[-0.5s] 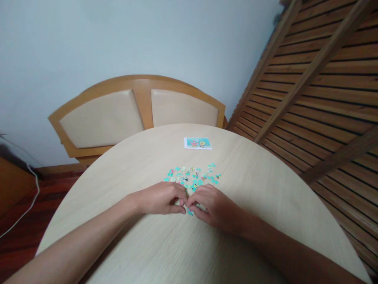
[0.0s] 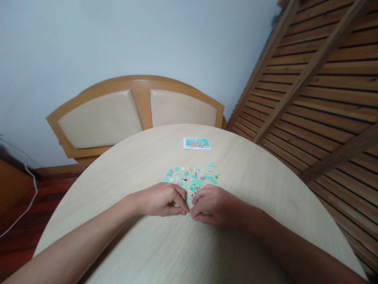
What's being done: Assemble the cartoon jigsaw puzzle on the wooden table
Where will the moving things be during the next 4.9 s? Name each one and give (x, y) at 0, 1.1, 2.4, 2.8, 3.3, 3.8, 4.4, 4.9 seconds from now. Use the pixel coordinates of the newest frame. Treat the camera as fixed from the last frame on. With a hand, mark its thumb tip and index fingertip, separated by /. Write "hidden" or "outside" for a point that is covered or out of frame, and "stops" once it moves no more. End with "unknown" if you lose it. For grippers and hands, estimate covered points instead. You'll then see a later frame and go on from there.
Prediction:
pile of turquoise jigsaw pieces: (191, 180) (191, 180) (192, 185) stops
left hand: (186, 215)/(189, 219) (186, 220)/(195, 215) (182, 183)/(184, 169) (185, 181)/(180, 164) (189, 188)/(183, 166) (186, 182)/(182, 166) (188, 190)/(185, 169) (188, 184)/(184, 167)
right hand: (195, 217)/(193, 220) (210, 181)/(206, 171) (191, 216)/(189, 183) (193, 197)/(194, 173) (192, 212)/(187, 182) (195, 223)/(185, 191) (195, 210)/(192, 179) (197, 209)/(192, 180)

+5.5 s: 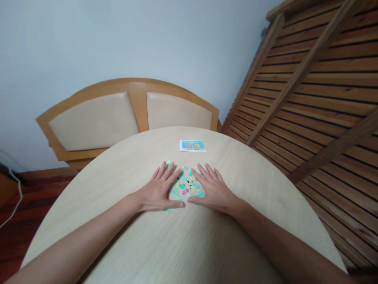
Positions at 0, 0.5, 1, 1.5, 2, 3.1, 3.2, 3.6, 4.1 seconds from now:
pile of turquoise jigsaw pieces: (186, 185) (189, 178) (189, 176) (189, 167) (190, 168) (189, 163) stops
left hand: (182, 204)/(182, 170) (187, 195)/(183, 165) (184, 190)/(180, 165) (186, 174)/(181, 160) (180, 177)/(179, 163) (173, 179)/(174, 177) (174, 181)/(175, 181) (178, 185)/(177, 187) (183, 190)/(190, 190)
right hand: (188, 202)/(192, 170) (190, 190)/(191, 163) (193, 193)/(197, 162) (188, 178)/(191, 157) (194, 177)/(200, 160) (202, 177)/(202, 165) (200, 180)/(196, 168) (196, 188)/(187, 179) (197, 187)/(188, 186)

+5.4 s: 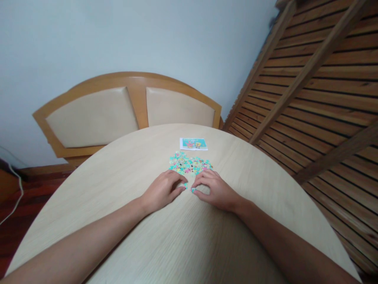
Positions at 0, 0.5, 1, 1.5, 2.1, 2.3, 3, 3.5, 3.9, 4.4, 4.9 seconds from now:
pink jigsaw piece: (187, 170) (187, 170) (187, 170) (189, 171) (189, 185) (189, 186) (190, 195) (189, 198) stops
left hand: (185, 188)/(187, 184) (186, 191)/(188, 186) (183, 189)/(186, 185) (186, 192)/(193, 175) (182, 192)/(191, 185) (181, 190)/(186, 186) (182, 189)/(188, 190) (180, 187)/(187, 185) (180, 184)/(187, 177) (183, 191)/(191, 187) (183, 188)/(189, 184)
right hand: (195, 192)/(193, 189) (193, 192)/(192, 189) (194, 193)/(193, 189) (193, 192)/(192, 188) (194, 190)/(190, 183) (191, 192)/(188, 188) (191, 201)/(189, 193) (191, 198)/(192, 192) (207, 169)/(206, 164) (206, 171)/(204, 169) (210, 163)/(207, 165)

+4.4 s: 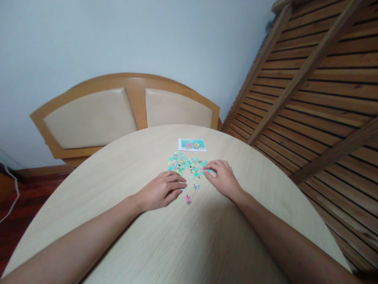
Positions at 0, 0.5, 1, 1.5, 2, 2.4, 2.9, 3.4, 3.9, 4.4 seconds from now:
blue and pink jigsaw piece: (197, 186) (197, 186) (188, 191) (186, 186) (196, 187) stops
right hand: (204, 171)/(203, 169) (208, 164)/(206, 166) (189, 189)/(185, 190) (191, 186)/(187, 186) (188, 198)/(182, 185) (188, 199)/(183, 188) (189, 198)/(183, 193) (190, 202)/(188, 195) stops

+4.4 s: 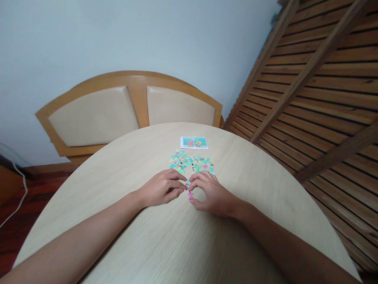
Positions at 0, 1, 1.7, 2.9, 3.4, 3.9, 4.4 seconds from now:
pink jigsaw piece: (206, 166) (206, 166) (206, 166) (206, 166) (206, 167) (211, 179) (202, 201)
left hand: (183, 191)/(189, 191) (183, 192)/(191, 190) (183, 192)/(189, 190) (175, 173)/(180, 168) (186, 194)/(193, 184) (185, 194)/(191, 188) (184, 193)/(193, 186)
right hand: (192, 200)/(189, 193) (190, 198)/(189, 193) (188, 198)/(188, 196) (189, 196)/(187, 190) (207, 169)/(203, 168) (211, 179)/(210, 183) (205, 200)/(198, 204)

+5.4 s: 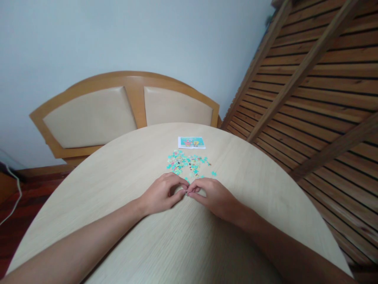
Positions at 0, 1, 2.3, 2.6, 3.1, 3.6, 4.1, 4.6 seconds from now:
left hand: (186, 191)/(190, 189) (182, 189)/(186, 192) (171, 174)/(179, 169) (172, 174)/(177, 172) (170, 172)/(174, 173) (176, 177)/(179, 174) (181, 188)/(185, 186) (183, 187)/(185, 189)
right hand: (189, 193)/(188, 195) (189, 194)/(186, 192) (190, 198)/(187, 196) (189, 200)/(187, 199) (187, 201)/(185, 202) (188, 201)/(188, 200) (190, 197)/(190, 200) (190, 197)/(189, 201)

